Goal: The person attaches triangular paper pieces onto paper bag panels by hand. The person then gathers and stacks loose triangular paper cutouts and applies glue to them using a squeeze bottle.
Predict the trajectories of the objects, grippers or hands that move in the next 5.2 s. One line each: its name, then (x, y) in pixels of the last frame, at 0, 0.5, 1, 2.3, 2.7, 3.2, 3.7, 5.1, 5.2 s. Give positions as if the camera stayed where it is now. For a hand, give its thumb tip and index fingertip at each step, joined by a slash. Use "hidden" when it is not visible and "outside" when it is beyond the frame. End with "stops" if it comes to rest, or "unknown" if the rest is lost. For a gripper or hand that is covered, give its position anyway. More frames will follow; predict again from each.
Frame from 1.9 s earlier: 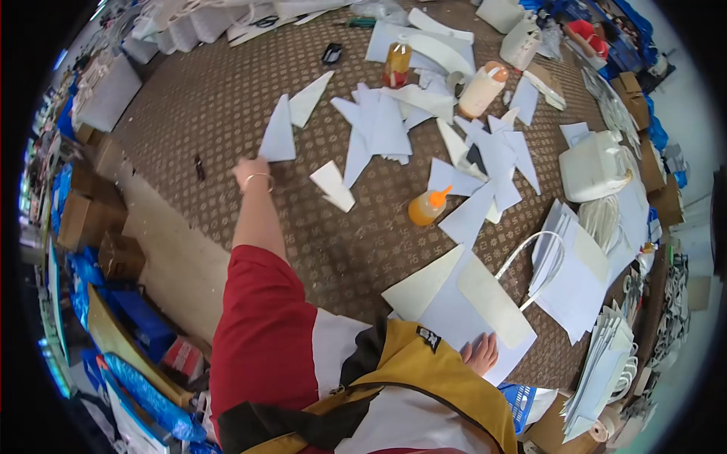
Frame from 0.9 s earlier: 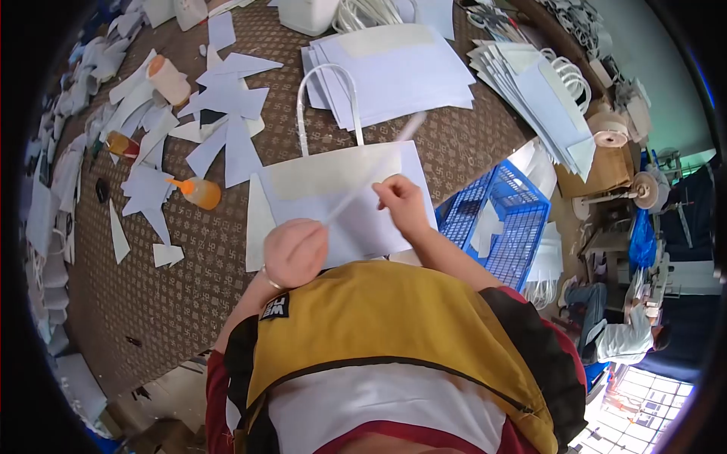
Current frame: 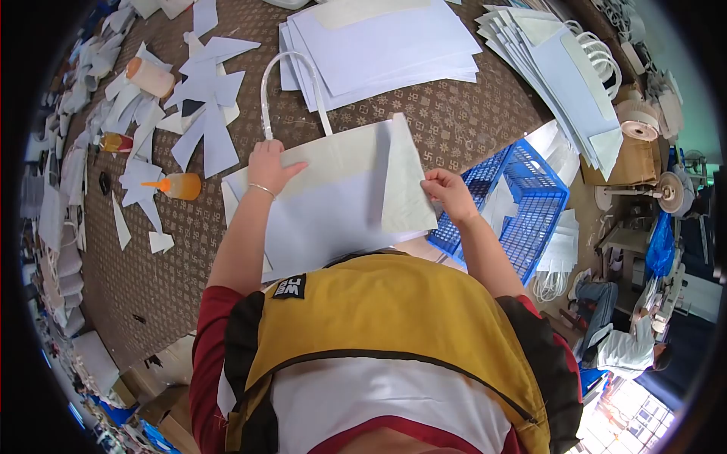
triangular paper piece: (406, 185) (369, 178) (370, 174) (379, 174) (380, 175) (380, 174) (380, 174) (396, 177) (397, 178)
paper bag panel with handle: (329, 199) (296, 200) (290, 202) (294, 194) (294, 194) (294, 194) (294, 194) (318, 192) (312, 192)
left hand: (299, 162)/(280, 150) (264, 169)/(246, 162) (326, 157)/(318, 136) (364, 174)/(357, 124) (365, 175)/(360, 125) unknown
right hand: (424, 183)/(422, 181) (384, 168)/(383, 167) (382, 163)/(382, 162) (405, 183)/(408, 181) (409, 182)/(412, 179) (412, 181)/(413, 180) (410, 186)/(414, 183) (336, 173)/(350, 141) (333, 172)/(347, 137)

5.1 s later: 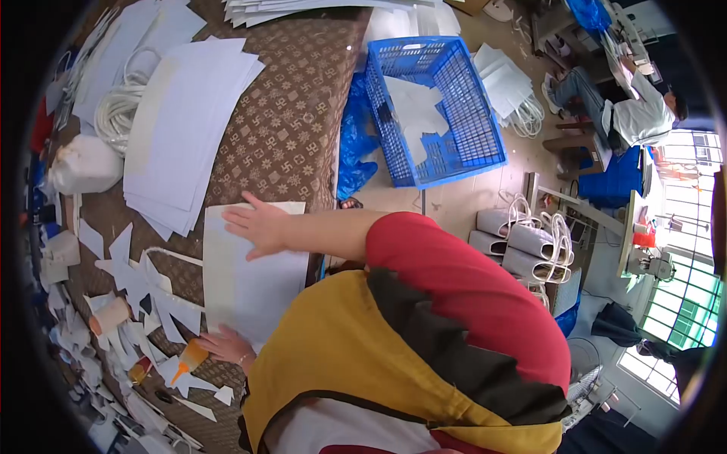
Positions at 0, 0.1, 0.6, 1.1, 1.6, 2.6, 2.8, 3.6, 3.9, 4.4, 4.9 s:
triangular paper piece: (284, 208) (285, 207) (276, 206) (245, 235) (228, 227) (153, 189) (172, 176) (249, 136) (281, 123) hidden hidden
paper bag panel with handle: (254, 275) (254, 277) (252, 284) (241, 304) (248, 286) (137, 315) (206, 247) (210, 286) (143, 168) outside outside
left hand: (218, 324)/(199, 334) (229, 334)/(210, 341) (226, 338)/(207, 343) (226, 338)/(207, 344) (224, 341)/(205, 345) (176, 407)/(172, 412) (229, 332)/(225, 325) (231, 328)/(228, 326) (214, 302)/(206, 302) (263, 256)/(245, 256) (268, 245)/(240, 252)
right hand: (244, 257)/(228, 226) (242, 259)/(225, 226) (220, 250)/(203, 214) (228, 253)/(209, 219) unknown

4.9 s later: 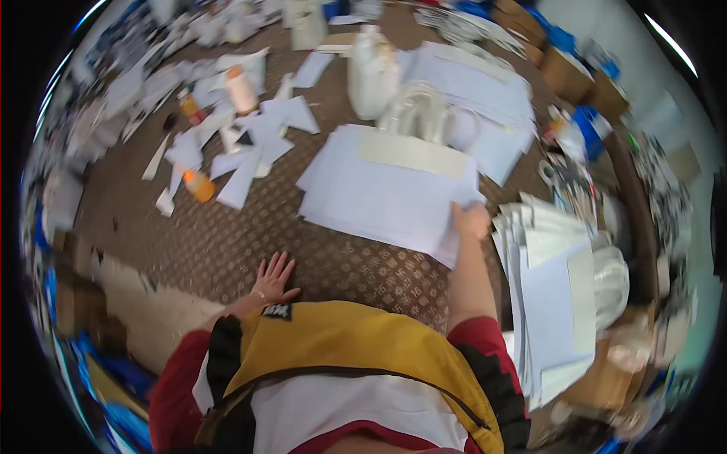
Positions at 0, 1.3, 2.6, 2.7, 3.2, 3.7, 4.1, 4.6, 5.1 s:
bunch of triangular paper cutouts: (184, 155) (184, 155) (185, 146) (185, 148) (194, 157) (190, 168) (211, 222) (224, 244) (198, 226)
left hand: (296, 288)/(290, 259) (198, 206)/(184, 195) (198, 148)/(176, 144) (194, 152)/(173, 149) (186, 150)/(185, 160) (181, 166)/(182, 167) (203, 213)/(212, 209) (217, 236)/(219, 222) (188, 215)/(192, 210)
right hand: (456, 203)/(474, 211) (299, 253)/(304, 249) (300, 252)/(305, 247) (300, 255)/(305, 251) (299, 251)/(303, 247) (298, 251)/(302, 247) (297, 248)/(302, 246) (240, 246)/(255, 230) (247, 247)/(255, 246)

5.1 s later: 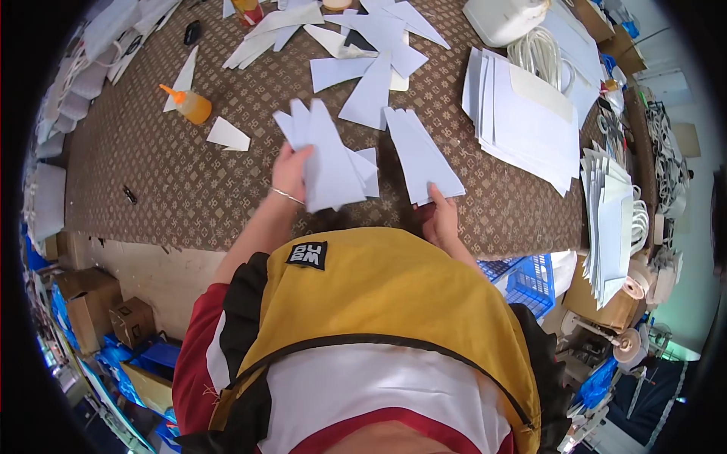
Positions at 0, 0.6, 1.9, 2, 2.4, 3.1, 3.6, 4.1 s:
bunch of triangular paper cutouts: (329, 161) (363, 133) (386, 175) (403, 187) (456, 199) (372, 183) (365, 182) (372, 174)
triangular paper cutout: (335, 73) (335, 73) (335, 73) (335, 73) (335, 73) (335, 73) (335, 73) (337, 55)
left hand: (311, 147)/(308, 138) (350, 149)/(345, 122) (311, 178)/(316, 163) (320, 174)/(325, 163) (410, 183)/(414, 169) (345, 181)/(336, 171) (347, 155)/(338, 137) (311, 69)/(311, 65)
right hand: (430, 183)/(427, 180) (395, 219)/(397, 216) (404, 196)/(404, 183) (420, 201)/(418, 194) (464, 187)/(458, 188) (362, 178)/(363, 179) (394, 162)/(400, 136) (427, 160)/(441, 143)

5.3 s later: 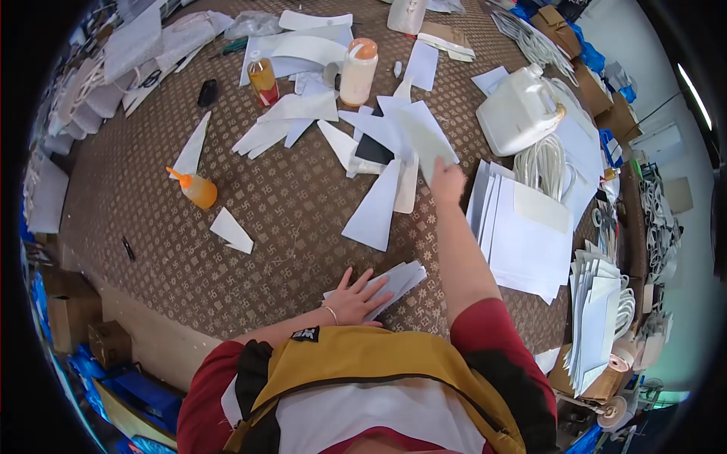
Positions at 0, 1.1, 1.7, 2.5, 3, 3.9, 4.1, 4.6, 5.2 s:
bunch of triangular paper cutouts: (389, 288) (378, 289) (378, 289) (378, 289) (378, 289) (372, 298) (382, 298) (383, 287) (383, 287)
triangular paper cutouts: (432, 125) (432, 125) (427, 119) (455, 262) (358, 280) hidden hidden hidden hidden
triangular paper cutouts: (384, 129) (384, 129) (393, 125) (370, 276) hidden hidden hidden hidden hidden
triangular paper cutout: hidden hidden hidden (401, 124) (401, 124) (401, 124) (401, 124) (400, 121) (436, 180)
left hand: (379, 324)/(390, 294) (376, 180)/(376, 163) (376, 131)/(371, 120) (362, 273)/(360, 263) (371, 302)/(374, 291) (354, 313)/(349, 284) (357, 318)/(354, 291) (317, 131)/(309, 110) (317, 126)/(307, 105)
right hand: (438, 160)/(441, 167) (431, 196)/(441, 176) (440, 148)/(443, 137) (457, 306)/(459, 290) (400, 320)/(388, 301) (374, 288)/(367, 269) (379, 304)/(378, 278) (411, 151)/(419, 151) (453, 217)/(451, 206)

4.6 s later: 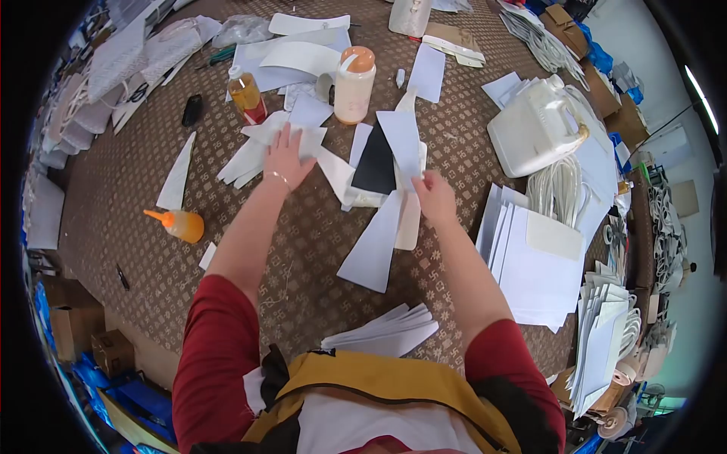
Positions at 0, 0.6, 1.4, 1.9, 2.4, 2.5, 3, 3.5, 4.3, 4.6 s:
bunch of triangular paper cutouts: (384, 333) (384, 333) (384, 333) (384, 333) (384, 333) (384, 333) (384, 333) (389, 357) (363, 350) (346, 354)
triangular paper cutout: (402, 142) (442, 216) (380, 335) (374, 314) (388, 338) (381, 343) hidden hidden hidden hidden
triangular paper cutout: (293, 137) (293, 138) (276, 137) (278, 164) (267, 262) (304, 281) (376, 352) hidden hidden hidden
left hand: (308, 157)/(297, 133) (308, 150)/(297, 125) (307, 162)/(300, 139) (283, 197)/(289, 171) (247, 279)/(244, 253) (274, 303)/(269, 273) (342, 347)/(327, 324) (374, 365)/(357, 333) (337, 345)/(348, 314) (345, 351)/(339, 319)
right hand: (414, 179)/(424, 178) (460, 259)/(458, 245) (415, 318)/(414, 306) (427, 317)/(429, 307) (447, 330)/(444, 321) (442, 331)/(440, 323) (447, 330)/(449, 322) (401, 339)/(401, 333) (372, 337)/(380, 318) (362, 346)/(369, 326)

